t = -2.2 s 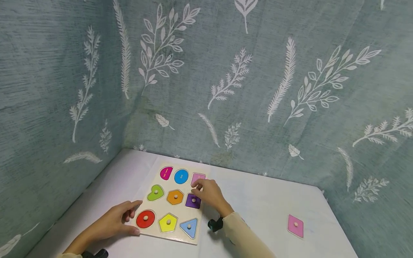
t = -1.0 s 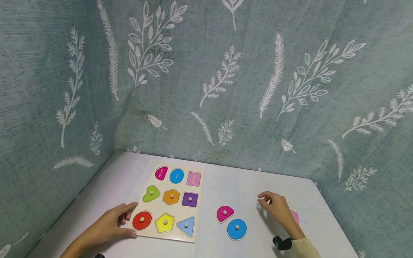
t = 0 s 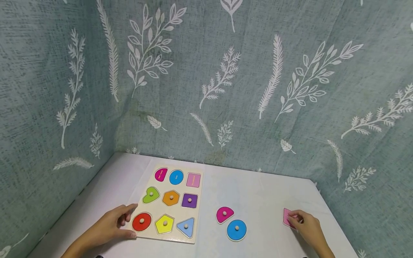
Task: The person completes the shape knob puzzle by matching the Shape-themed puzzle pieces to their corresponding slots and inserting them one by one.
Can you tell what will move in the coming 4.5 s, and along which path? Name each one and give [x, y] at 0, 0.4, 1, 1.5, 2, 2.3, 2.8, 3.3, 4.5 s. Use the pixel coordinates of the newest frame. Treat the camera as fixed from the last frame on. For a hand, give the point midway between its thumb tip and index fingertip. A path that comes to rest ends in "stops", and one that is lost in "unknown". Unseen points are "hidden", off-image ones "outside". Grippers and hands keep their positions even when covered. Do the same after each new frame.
pink rectangle puzzle piece: [290, 218] [290, 218] [290, 218] [289, 217] [283, 215] [278, 214] [271, 210] [265, 208] [247, 197]
right hand: [281, 215] [283, 215] [284, 217] [283, 216] [276, 213] [272, 211] [266, 208] [260, 205] [241, 195]

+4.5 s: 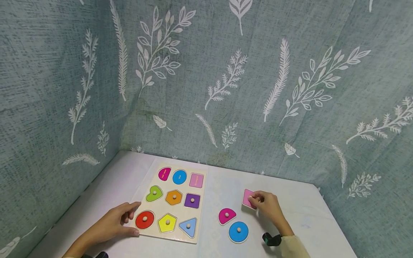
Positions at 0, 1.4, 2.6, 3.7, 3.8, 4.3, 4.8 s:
pink rectangle puzzle piece: [250, 199] [217, 188] [198, 183] [195, 180] stops
right hand: [244, 197] [212, 187] [193, 184] [191, 179] [191, 179] [201, 179] [219, 184]

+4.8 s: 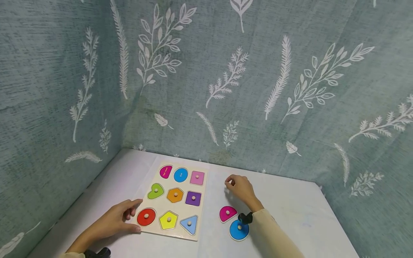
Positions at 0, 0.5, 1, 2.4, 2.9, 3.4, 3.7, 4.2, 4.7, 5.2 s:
blue oval puzzle piece: [239, 229] [239, 229] [239, 229] [239, 229] [237, 225] [232, 218] [227, 213] [221, 208] [214, 202] [208, 198]
right hand: [220, 182] [231, 195] [235, 209] [234, 227] [232, 222] [227, 215] [223, 211] [216, 206] [209, 201] [204, 196]

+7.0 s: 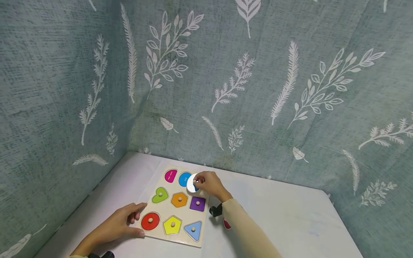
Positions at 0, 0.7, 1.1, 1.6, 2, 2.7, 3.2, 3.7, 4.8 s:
blue oval puzzle piece: [194, 183] [188, 182] [186, 180] stops
right hand: [189, 182] [183, 181] [180, 181] [180, 178] [179, 178] [182, 177] [187, 181] [206, 192] [226, 220]

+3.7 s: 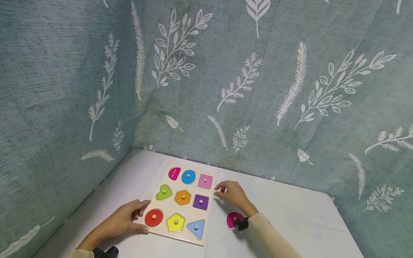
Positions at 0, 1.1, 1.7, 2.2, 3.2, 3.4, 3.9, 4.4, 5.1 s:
magenta semicircle puzzle piece: [234, 219] [235, 220] [236, 219] [235, 220] [233, 214] [231, 212] [225, 207] [218, 202] [206, 195]
right hand: [209, 191] [229, 220] [230, 218] [231, 218] [229, 213] [227, 211] [220, 206] [213, 201] [201, 194]

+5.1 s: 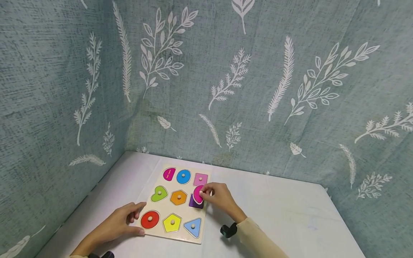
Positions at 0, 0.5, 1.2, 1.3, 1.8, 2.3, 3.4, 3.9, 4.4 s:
magenta semicircle puzzle piece: [199, 193] [189, 190] [178, 188] [176, 188] [170, 184] [167, 181] [171, 176] stops
right hand: [196, 193] [185, 190] [174, 188] [172, 187] [166, 184] [164, 181] [165, 176] [166, 173] [164, 173]

